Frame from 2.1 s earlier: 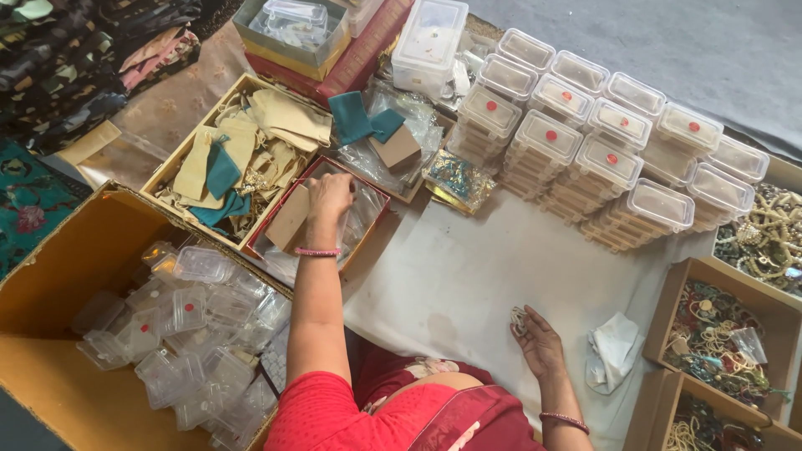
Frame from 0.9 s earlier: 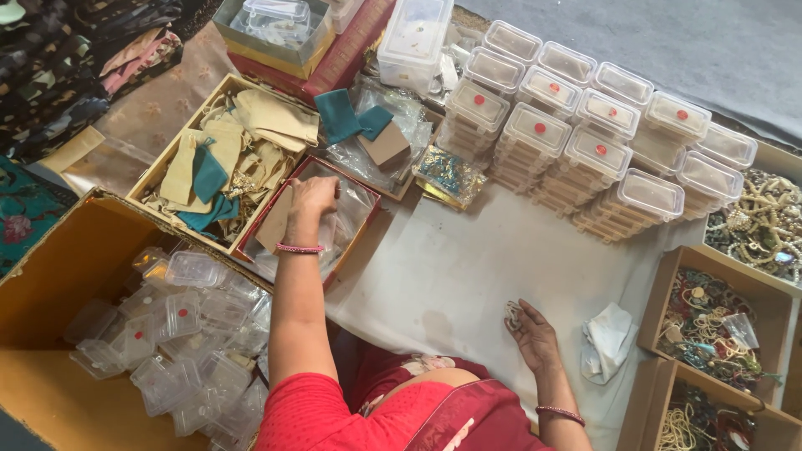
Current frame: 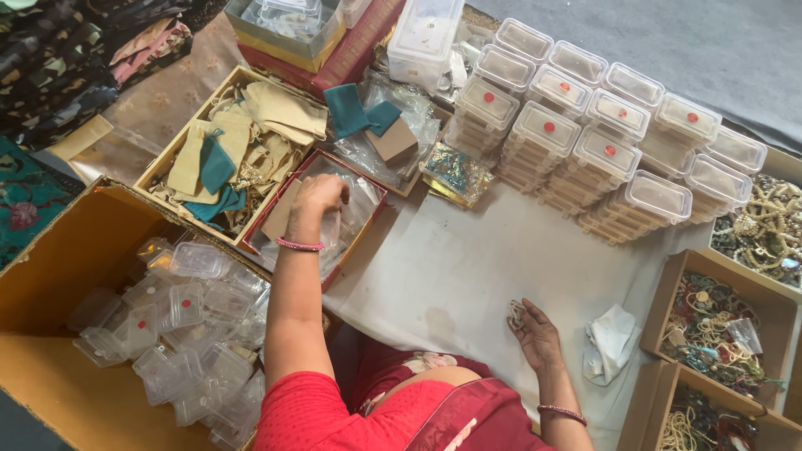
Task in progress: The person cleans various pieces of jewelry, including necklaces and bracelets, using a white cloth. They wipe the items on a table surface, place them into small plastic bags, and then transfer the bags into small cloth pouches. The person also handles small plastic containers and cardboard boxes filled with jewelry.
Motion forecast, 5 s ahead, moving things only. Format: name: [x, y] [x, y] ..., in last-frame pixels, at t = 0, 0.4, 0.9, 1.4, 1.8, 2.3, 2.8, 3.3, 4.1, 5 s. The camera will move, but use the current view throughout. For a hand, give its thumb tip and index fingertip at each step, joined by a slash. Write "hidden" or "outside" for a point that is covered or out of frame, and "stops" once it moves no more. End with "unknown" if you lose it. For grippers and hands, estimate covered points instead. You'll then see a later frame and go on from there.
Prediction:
beaded jewelry piece: [515, 314] [515, 313] [514, 311] [514, 311] [507, 300] [519, 310] [521, 313] [521, 305] [522, 299] [517, 289]
small clear plastic bag: hidden hidden [330, 146] [355, 166] [515, 274] [527, 284] [526, 287] [518, 303] [520, 298] [519, 287]
left hand: [336, 210]/[346, 201] [342, 186]/[343, 183] [322, 144]/[323, 143] [369, 173]/[365, 160] [505, 270]/[505, 262] [522, 291]/[524, 288] [527, 296]/[526, 292] [521, 323]/[529, 292] [525, 305]/[529, 289] [528, 299]/[529, 267]
right hand: [525, 312]/[523, 300] [525, 312]/[523, 300] [525, 311]/[523, 298] [523, 309]/[520, 297] [520, 292]/[514, 283] [531, 296]/[525, 291] [528, 298]/[523, 296] [523, 300]/[519, 299] [524, 300]/[527, 287] [512, 302]/[513, 294]

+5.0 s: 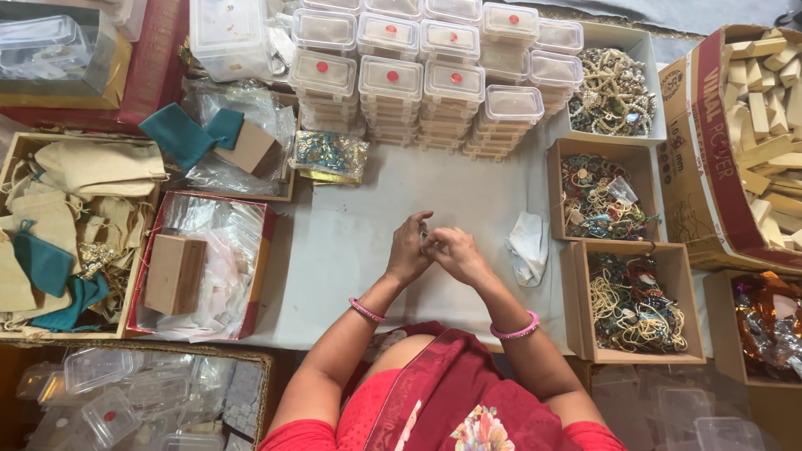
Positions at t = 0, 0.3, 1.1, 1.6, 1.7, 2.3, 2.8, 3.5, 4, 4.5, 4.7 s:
beaded jewelry piece: [427, 238] [431, 241] [439, 251] [440, 247] [440, 247] [442, 250] hidden hidden [438, 243] stops
small clear plastic bag: [427, 236] [430, 238] [438, 245] [440, 243] [437, 243] [442, 247] [407, 243] [423, 235] [436, 242] stops
white cloth: [526, 248] [526, 248] [526, 248] [526, 248] [526, 248] [532, 243] [423, 223] [485, 231] stops
left hand: [440, 243]/[428, 213] [446, 260]/[432, 214] [439, 244]/[442, 236] [434, 229]/[447, 227] [436, 233]/[448, 230] [430, 237]/[429, 238] [404, 243]/[401, 235] [432, 241]/[417, 223] [285, 218]/[272, 209] [107, 248]/[102, 246] [80, 236]/[75, 236]
right hand: [428, 252]/[426, 244] [445, 243]/[447, 239] [447, 243]/[444, 230] [445, 243]/[447, 235] [444, 246]/[447, 238] [481, 231]/[486, 222] [433, 248]/[421, 232] [446, 242]/[451, 221] [460, 237]/[451, 231] stops

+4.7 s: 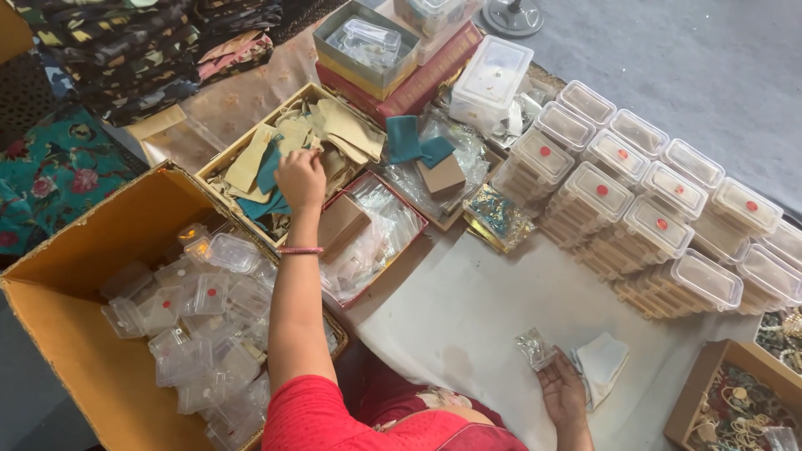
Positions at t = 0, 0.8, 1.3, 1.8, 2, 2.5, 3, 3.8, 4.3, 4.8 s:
small clear plastic bag: [533, 348] [526, 355] [533, 362] [526, 345] [519, 353] [517, 355] hidden hidden hidden hidden
beige drawstring pouch: [294, 137] [506, 279] [502, 285] [521, 308] [524, 313] [524, 317] [530, 319] [536, 316] [533, 313] [538, 327]
left hand: [316, 158]/[313, 156] [502, 308]/[507, 297] [512, 308]/[506, 302] [524, 323]/[519, 320] [526, 329]/[521, 325] [516, 342]/[519, 337] [512, 334]/[518, 324] [507, 331]/[514, 322] [506, 335]/[513, 322] [530, 315]/[536, 299]
right hand: [561, 358]/[554, 347] [545, 357]/[545, 352] [548, 361]/[553, 356] [535, 344]/[542, 340] [527, 345]/[533, 340] [526, 350]/[536, 345] [519, 353]/[525, 344] [523, 341]/[528, 329] [518, 338]/[524, 328] [546, 340]/[559, 333]

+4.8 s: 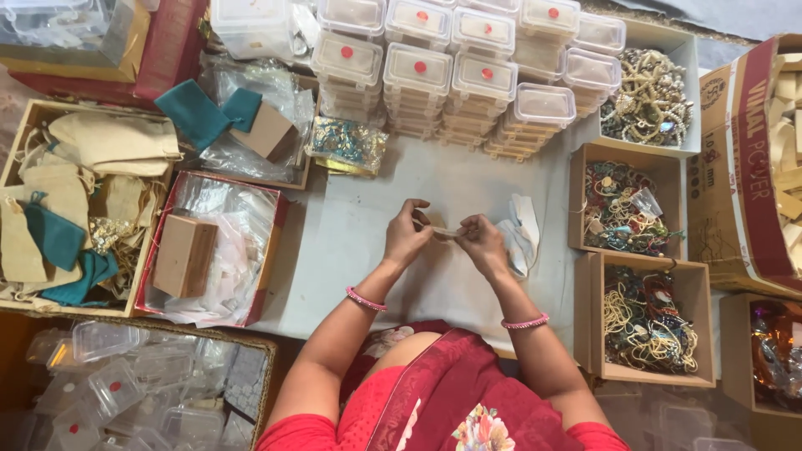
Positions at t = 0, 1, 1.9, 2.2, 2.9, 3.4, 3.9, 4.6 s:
beige drawstring pouch: [442, 232] [448, 234] [453, 246] [446, 225] [436, 232] [435, 227] [437, 224] [435, 245]
left hand: [428, 227]/[427, 208] [438, 231]/[437, 226] [444, 250]/[445, 237] [429, 250]/[435, 243] [411, 247]/[412, 231] [414, 246]/[411, 239] [434, 243]/[428, 235] [429, 266]/[434, 254]
right hand: [456, 237]/[464, 223] [452, 247]/[461, 237] [458, 254]/[463, 242] [464, 258]/[457, 247] [467, 252]/[463, 248] [441, 252]/[432, 249] [440, 259]/[438, 245] [444, 262]/[440, 258]

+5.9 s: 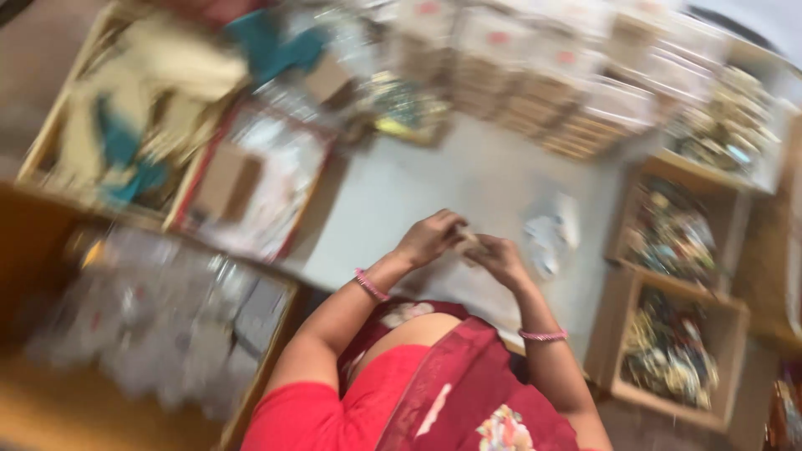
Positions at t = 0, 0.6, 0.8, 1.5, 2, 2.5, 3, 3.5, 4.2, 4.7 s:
beige drawstring pouch: [467, 241] [475, 237] [474, 237] [475, 242] [480, 247] [484, 244] [448, 264] [471, 257] [475, 222] [477, 225]
small clear plastic container: hidden hidden [189, 283] [170, 279] [178, 277] [89, 289] [417, 193] [461, 212] [471, 222] [478, 225]
left hand: [458, 237]/[461, 223] [190, 292]/[162, 295] [220, 291]/[188, 299] [196, 267]/[148, 297] [203, 264]/[174, 295] [114, 271]/[92, 303] [411, 185]/[400, 177] [471, 218]/[460, 208] [458, 240]/[459, 204] [455, 239]/[462, 201]
right hand: [467, 254]/[470, 247] [476, 236]/[468, 230] [477, 237]/[469, 232] [479, 243]/[470, 236] [483, 246]/[474, 240] [488, 244]/[479, 240] [459, 265]/[450, 253] [478, 261]/[470, 239] [481, 231]/[479, 229] [477, 260]/[478, 243]

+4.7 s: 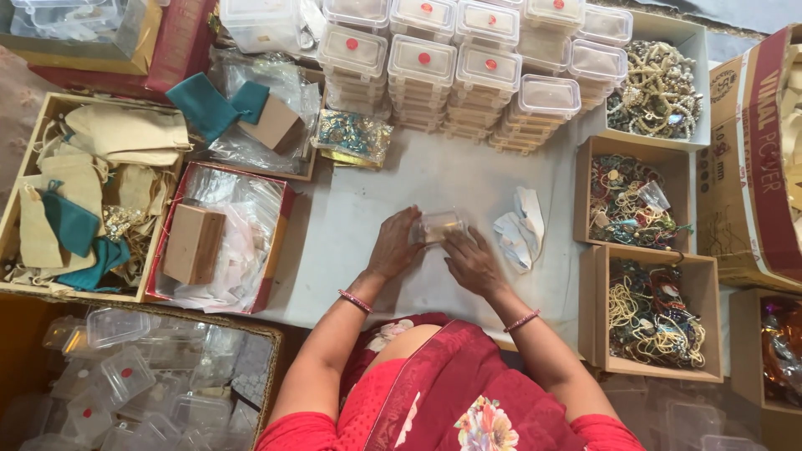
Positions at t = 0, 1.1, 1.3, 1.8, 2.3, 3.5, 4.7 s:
white cloth: [519, 229] [416, 222] [441, 223] [429, 231] [419, 216] [429, 211] [452, 215]
left hand: [423, 247]/[418, 209] [425, 258]/[407, 207] [431, 257]/[410, 207] [425, 257]/[409, 205] [427, 258]/[411, 205] [430, 254]/[413, 203] [433, 260]/[429, 220]
right hand: [450, 261]/[445, 245] [431, 251]/[421, 242] [458, 245]/[451, 242] [444, 255]/[436, 249] [432, 245]/[423, 238] [438, 235]/[430, 227] [464, 243]/[455, 229]

